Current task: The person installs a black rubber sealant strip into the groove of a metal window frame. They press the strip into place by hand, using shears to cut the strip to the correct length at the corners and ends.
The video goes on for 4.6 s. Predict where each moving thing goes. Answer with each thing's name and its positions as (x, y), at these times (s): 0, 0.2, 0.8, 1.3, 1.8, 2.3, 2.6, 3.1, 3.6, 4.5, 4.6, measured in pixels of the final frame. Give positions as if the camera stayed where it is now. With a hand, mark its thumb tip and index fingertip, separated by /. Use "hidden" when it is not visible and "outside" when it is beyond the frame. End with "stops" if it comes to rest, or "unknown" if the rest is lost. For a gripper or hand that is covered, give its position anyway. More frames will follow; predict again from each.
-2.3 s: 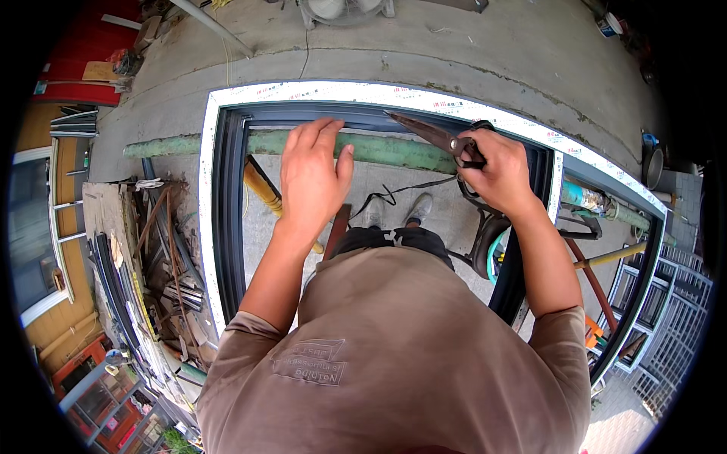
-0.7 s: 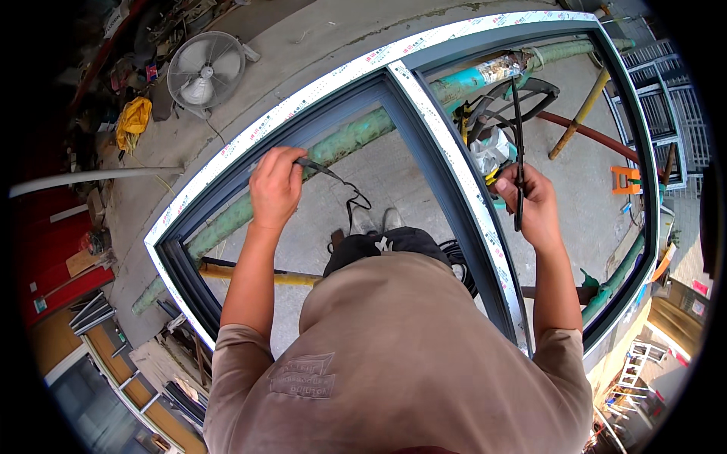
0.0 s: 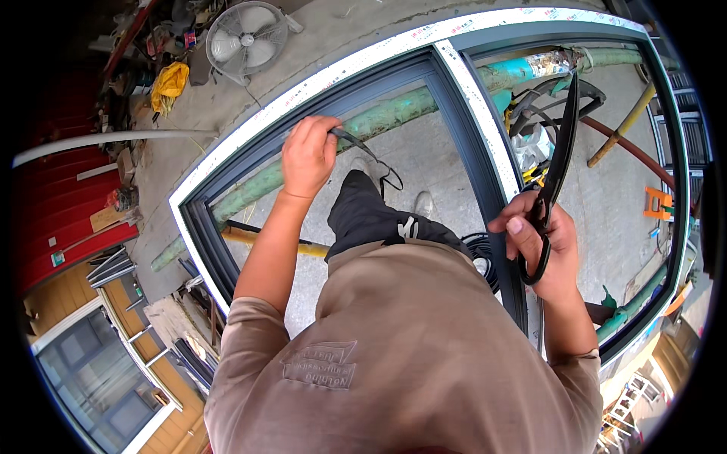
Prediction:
large black-handled shears: (550, 191) (478, 193) (369, 155) (504, 244) (511, 106) (473, 46) (459, 46) (469, 52) (465, 48) (478, 60) (482, 68)
black rubber sealant strip: (352, 140) (347, 141) (345, 145) (386, 173) (405, 94) (412, 87) (434, 74) (446, 76) (444, 73) (445, 83) (442, 93)
left hand: (330, 134)/(335, 125) (329, 136)/(336, 127) (335, 140)/(342, 130) (335, 135)/(342, 125) (352, 143)/(354, 113) (398, 142)/(404, 109) (416, 99)/(419, 79) (433, 79)/(432, 70) (434, 70)/(430, 65) (433, 90)/(428, 85) (426, 99)/(421, 94)
right hand: (508, 218)/(506, 218) (434, 219)/(433, 214) (343, 170)/(359, 161) (471, 257)/(475, 255) (483, 134)/(501, 135) (466, 87)/(484, 81) (461, 87)/(477, 81) (463, 88)/(479, 84) (458, 80)/(475, 78) (460, 91)/(476, 93) (459, 101)/(476, 106)

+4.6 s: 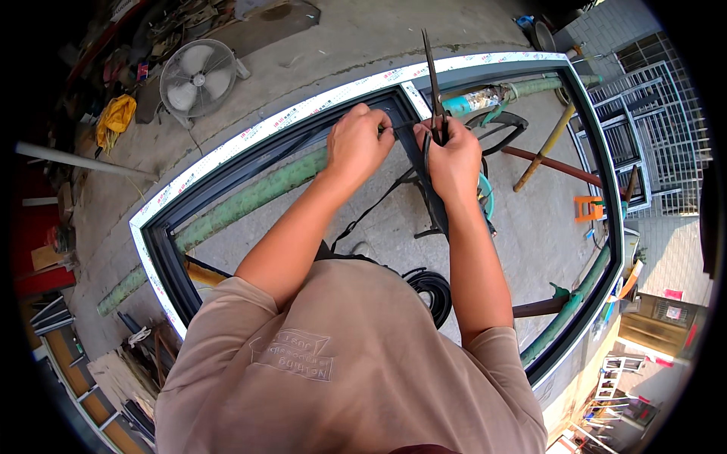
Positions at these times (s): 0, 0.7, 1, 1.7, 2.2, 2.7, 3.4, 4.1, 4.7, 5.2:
large black-handled shears: (436, 102) (397, 220) (395, 220) (389, 217) (384, 216) (419, 208) (411, 187) (466, 154) (408, 127) (464, 112)
black rubber sealant strip: (402, 125) (369, 149) (371, 151) (372, 166) (369, 168) (373, 168) (369, 171) (373, 138) (378, 134) (392, 136)
left hand: (387, 131)/(382, 127) (359, 150)/(357, 154) (363, 154)/(361, 154) (368, 171)/(365, 172) (364, 171)/(357, 170) (368, 171)/(362, 174) (357, 158)/(364, 160) (367, 144)/(365, 140) (398, 136)/(395, 148) (394, 130)/(386, 136)
right hand: (418, 129)/(430, 133) (399, 235)/(386, 254) (399, 232)/(381, 262) (391, 228)/(375, 262) (381, 228)/(368, 260) (393, 225)/(388, 238) (374, 202)/(381, 200) (436, 177)/(447, 182) (404, 163)/(415, 160) (445, 132)/(452, 138)

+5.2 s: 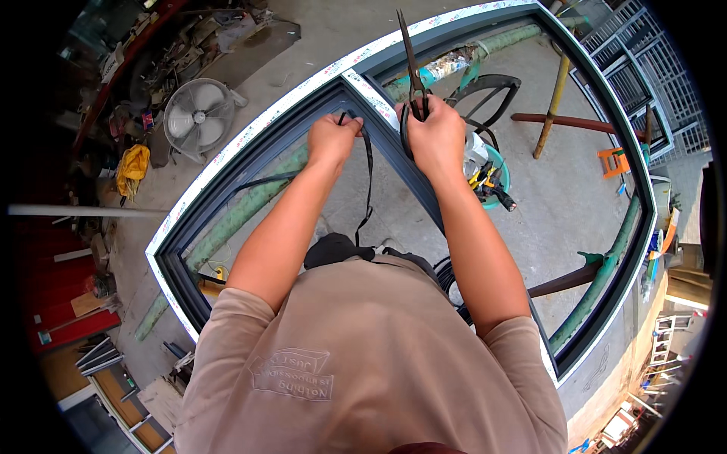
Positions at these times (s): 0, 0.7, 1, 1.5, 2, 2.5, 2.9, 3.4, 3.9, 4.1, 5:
large black-handled shears: (415, 82) (406, 76) (401, 75) (398, 74) (398, 75) (418, 84) (415, 87) (418, 88) (422, 91) stops
black rubber sealant strip: (361, 127) (356, 129) (349, 128) (347, 128) (346, 127) (355, 122) (354, 124) (348, 119) (344, 114) (347, 113) (350, 117)
left hand: (361, 121)/(356, 129) (349, 115)/(347, 122) (347, 114)/(343, 126) (338, 109)/(340, 122) (345, 128)/(340, 132) (337, 127)/(341, 107) (334, 126)/(336, 105) (332, 123)/(328, 116) (335, 129)/(336, 116) (330, 125)/(335, 110) (332, 118)/(337, 112)
right hand: (400, 107)/(413, 112) (394, 103)/(404, 106) (392, 104)/(399, 107) (389, 104)/(398, 109) (391, 103)/(400, 108) (399, 109)/(412, 115) stops

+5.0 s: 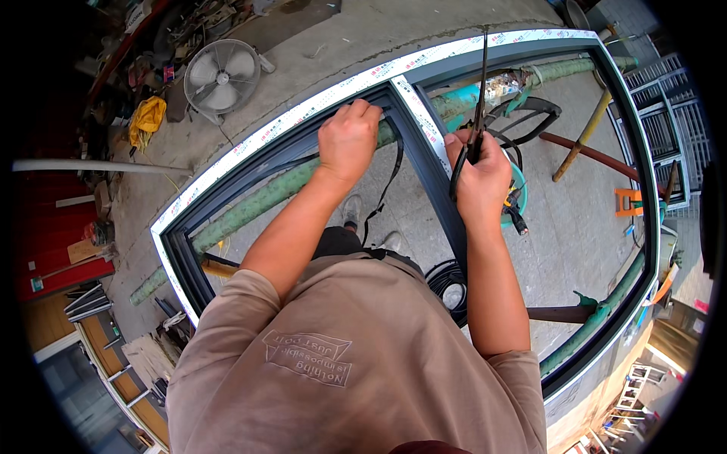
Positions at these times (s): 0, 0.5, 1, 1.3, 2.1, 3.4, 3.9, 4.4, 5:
left hand: (371, 119)/(377, 114) (372, 122)/(379, 115) (375, 127)/(384, 113) (376, 128)/(385, 111) (381, 121)/(382, 113) (372, 130)/(381, 110) (377, 130)/(388, 107) (350, 139)/(362, 119) (347, 135)/(357, 122)

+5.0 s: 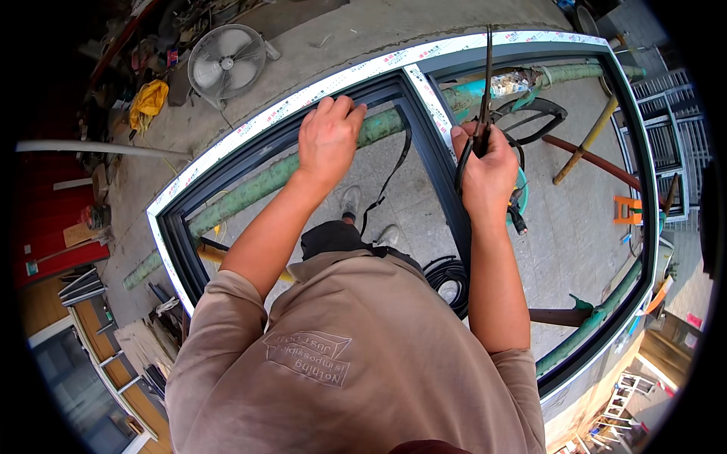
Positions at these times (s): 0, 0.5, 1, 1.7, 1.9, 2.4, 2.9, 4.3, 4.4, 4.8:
large black-handled shears: (485, 109) (486, 110) (492, 114) (416, 60) (412, 58) stops
black rubber sealant strip: (392, 104) (386, 103) (360, 113) (299, 146) (291, 153) (287, 153) (286, 149) (275, 152) (274, 151) (264, 156)
left hand: (354, 122)/(365, 109) (356, 125)/(367, 109) (322, 158)/(338, 137) (245, 199)/(254, 188) (247, 201)/(255, 190) (261, 199)/(262, 169) (261, 190)/(263, 166) (262, 187)/(263, 162) (262, 187)/(262, 162) (248, 184)/(247, 174)
right hand: (456, 131)/(466, 137) (456, 130)/(467, 137) (458, 128)/(469, 135) (438, 78)/(443, 54) (436, 65)/(438, 50) (323, 145)/(309, 137) (330, 136)/(313, 134) (314, 157)/(284, 146) (313, 156)/(283, 146) (291, 151)/(272, 147)

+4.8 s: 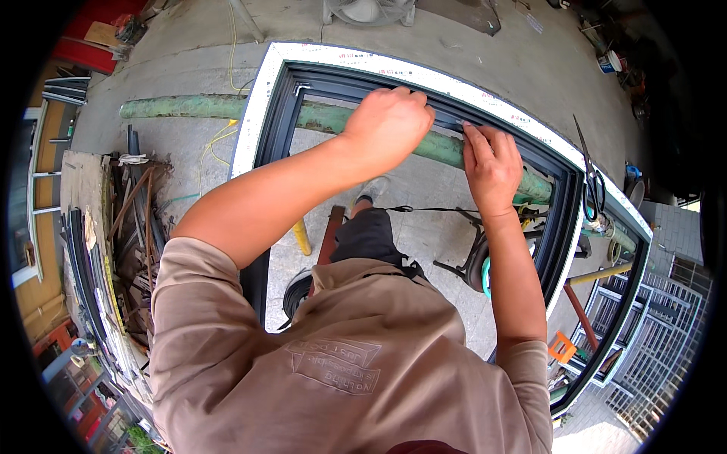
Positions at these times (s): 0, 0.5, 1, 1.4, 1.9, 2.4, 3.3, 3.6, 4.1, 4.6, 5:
black rubber sealant strip: (449, 123) (444, 123) (443, 122) (441, 122) (447, 124) (459, 129) (474, 132) (479, 139) (478, 137) (485, 141) (490, 143)
left hand: (408, 128)/(414, 119) (403, 122)/(404, 118) (395, 122)/(402, 118) (399, 123)/(404, 121) (412, 135)/(438, 123) stops
right hand: (469, 142)/(466, 125) (465, 136)/(465, 131) (468, 143)/(466, 133) (462, 150)/(461, 135) (451, 156)/(455, 128) (475, 165)/(477, 137) (489, 171)/(501, 144) (499, 180)/(513, 155) (505, 180)/(512, 153) (509, 186)/(522, 161) (519, 184)/(531, 166)

